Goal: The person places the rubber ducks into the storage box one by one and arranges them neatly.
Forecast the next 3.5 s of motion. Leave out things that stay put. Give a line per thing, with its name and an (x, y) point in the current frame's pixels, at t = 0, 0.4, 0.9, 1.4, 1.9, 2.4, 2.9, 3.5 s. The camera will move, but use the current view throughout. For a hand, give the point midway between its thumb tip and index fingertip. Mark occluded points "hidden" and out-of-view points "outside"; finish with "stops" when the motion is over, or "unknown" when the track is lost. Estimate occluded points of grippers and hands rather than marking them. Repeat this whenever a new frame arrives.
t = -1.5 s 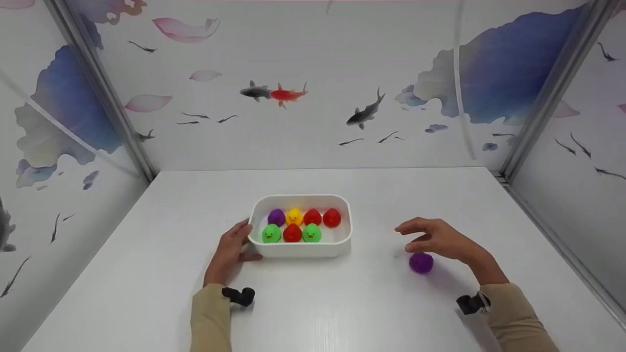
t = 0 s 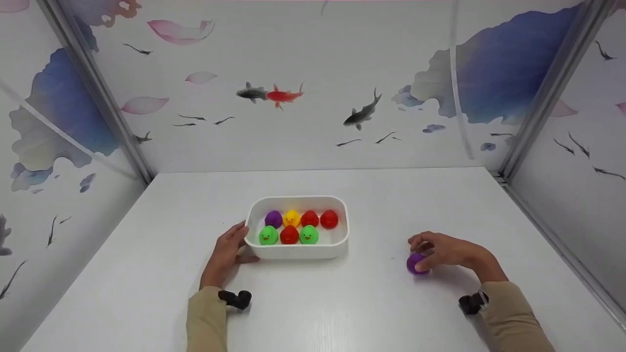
purple rubber duck: (418, 263) (418, 262) (409, 257) (397, 246) (368, 225) (349, 217) (337, 220) (334, 227)
right hand: (417, 258) (415, 261) (407, 255) (395, 243) (368, 223) (350, 215) (339, 218) (337, 224)

